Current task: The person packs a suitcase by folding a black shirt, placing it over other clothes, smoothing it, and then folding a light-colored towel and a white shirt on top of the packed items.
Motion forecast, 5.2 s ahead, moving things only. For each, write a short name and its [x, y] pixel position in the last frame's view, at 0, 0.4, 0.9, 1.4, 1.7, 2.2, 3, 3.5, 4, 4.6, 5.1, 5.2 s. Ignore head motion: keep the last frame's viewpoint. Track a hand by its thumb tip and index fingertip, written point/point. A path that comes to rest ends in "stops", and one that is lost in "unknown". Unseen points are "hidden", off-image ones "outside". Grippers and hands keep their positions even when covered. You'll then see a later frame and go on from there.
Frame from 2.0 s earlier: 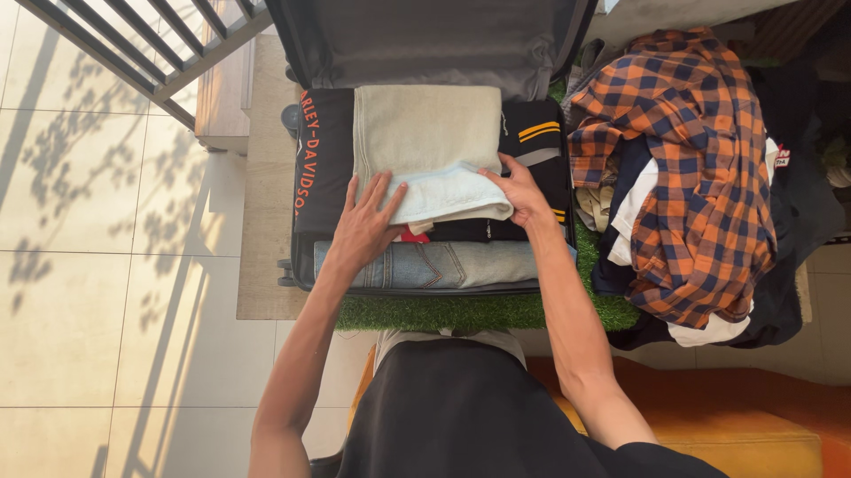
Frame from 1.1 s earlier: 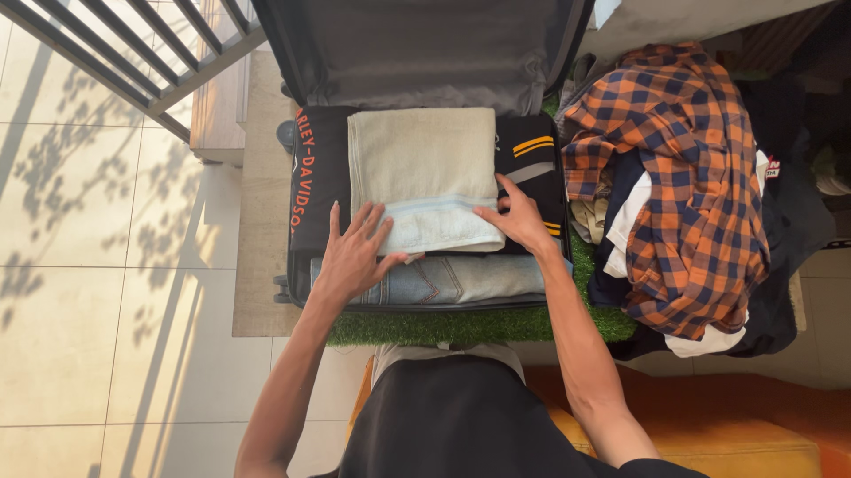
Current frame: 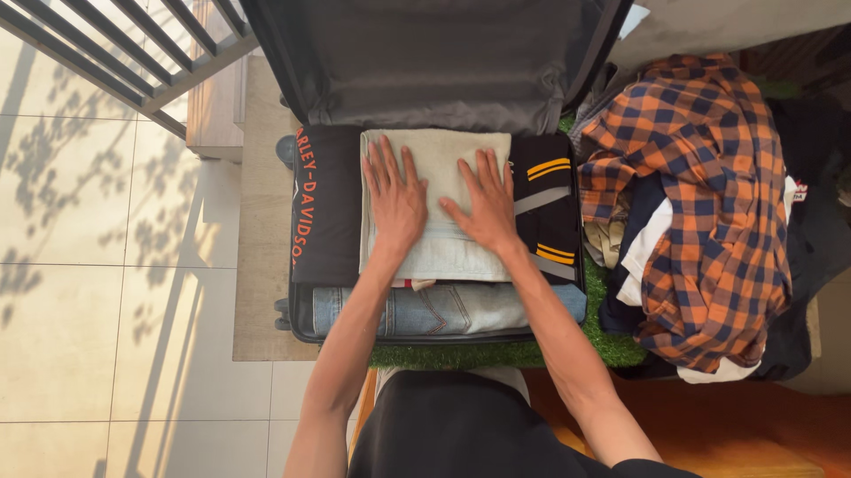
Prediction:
left hand: [429, 179]/[406, 142] [449, 209]/[430, 170] [407, 198]/[389, 167] [401, 195]/[390, 167] [431, 183]/[410, 150] [428, 199]/[404, 164] [334, 197]/[299, 163] [344, 206]/[312, 179] [375, 208]/[348, 176] [452, 232]/[440, 193] [446, 231]/[435, 194] [443, 231]/[436, 195]
right hand: [440, 201]/[466, 157] [445, 201]/[455, 166] [492, 184]/[518, 164] [502, 188]/[516, 167] [504, 191]/[516, 167] [470, 191]/[485, 162] [439, 219]/[460, 178] [430, 235]/[455, 191] [452, 232]/[460, 196] [470, 247]/[485, 208] [488, 267]/[506, 225] [501, 262]/[513, 225]

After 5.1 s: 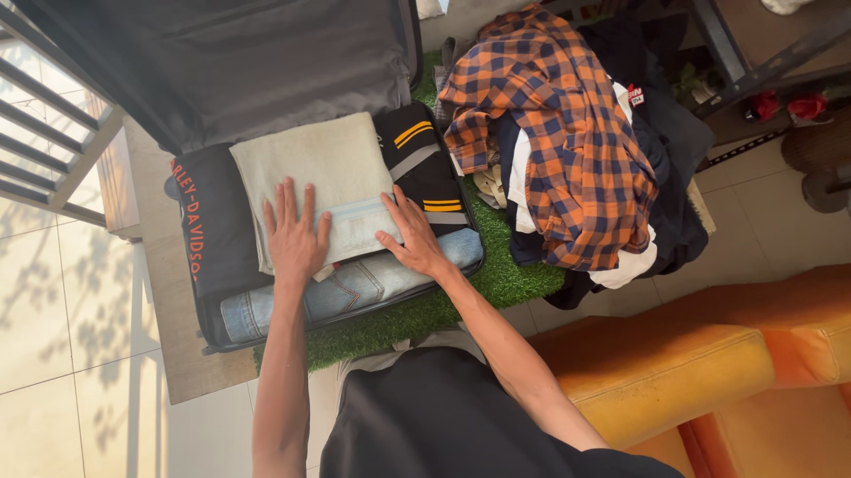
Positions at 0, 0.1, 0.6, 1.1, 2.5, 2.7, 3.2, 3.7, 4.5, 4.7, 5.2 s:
white shirt: [520, 179] [520, 179] [520, 179] [520, 179] [459, 208] [419, 222] [419, 222] [432, 218] [426, 230] [421, 225] [396, 212]
orange and navy plaid shirt: [558, 126] [558, 126] [558, 126] [573, 114] [567, 100] [573, 117] stops
left hand: [327, 214]/[307, 185] [324, 214]/[309, 186] [335, 209]/[319, 182] [386, 221]/[389, 193] [353, 194]/[362, 184] [318, 208]/[332, 199] [332, 235]/[326, 226] [331, 214]/[325, 206] [411, 168]/[423, 143] [391, 186]/[393, 149] [349, 137]/[348, 117]
right hand: [377, 234]/[384, 194] [387, 226]/[390, 192] [514, 186]/[550, 150] [561, 158]/[567, 135] [624, 139]/[632, 124] [516, 160]/[518, 146] [477, 192]/[480, 204] [506, 170]/[509, 150] [483, 193]/[483, 179] [489, 151]/[479, 140] [417, 240]/[449, 203]

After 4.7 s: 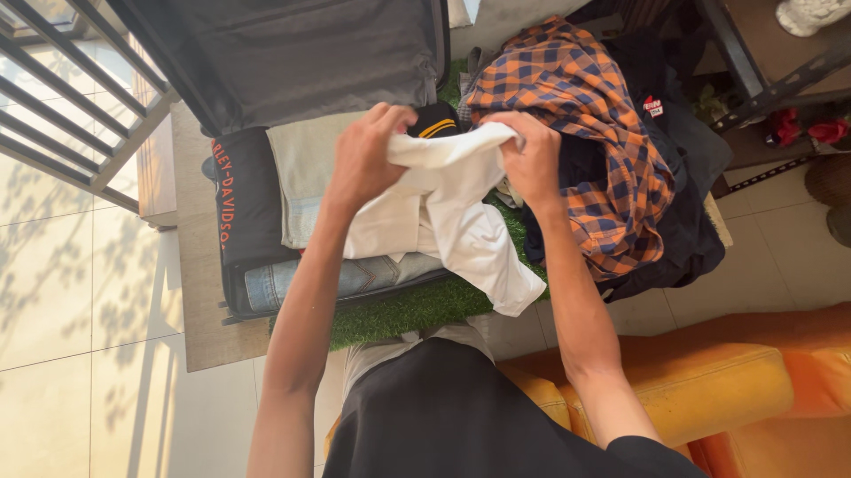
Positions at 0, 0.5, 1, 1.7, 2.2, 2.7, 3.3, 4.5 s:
white shirt: [432, 202] [408, 189] [359, 214] [360, 188] [361, 171] [363, 167] [354, 165] [341, 185]
left hand: [407, 158]/[411, 123] [371, 111]/[371, 91] [193, 160]/[195, 144] [185, 163]/[183, 147] [194, 126]/[186, 112] [185, 105]/[181, 88] [289, 193]/[285, 221] [161, 240]/[175, 237]
right hand: [500, 132]/[491, 120] [427, 221]/[460, 184] [513, 182]/[505, 176] [503, 95]/[495, 88] [459, 81]/[458, 71] [475, 67]/[472, 59] [482, 165]/[484, 162] [554, 189]/[547, 181]

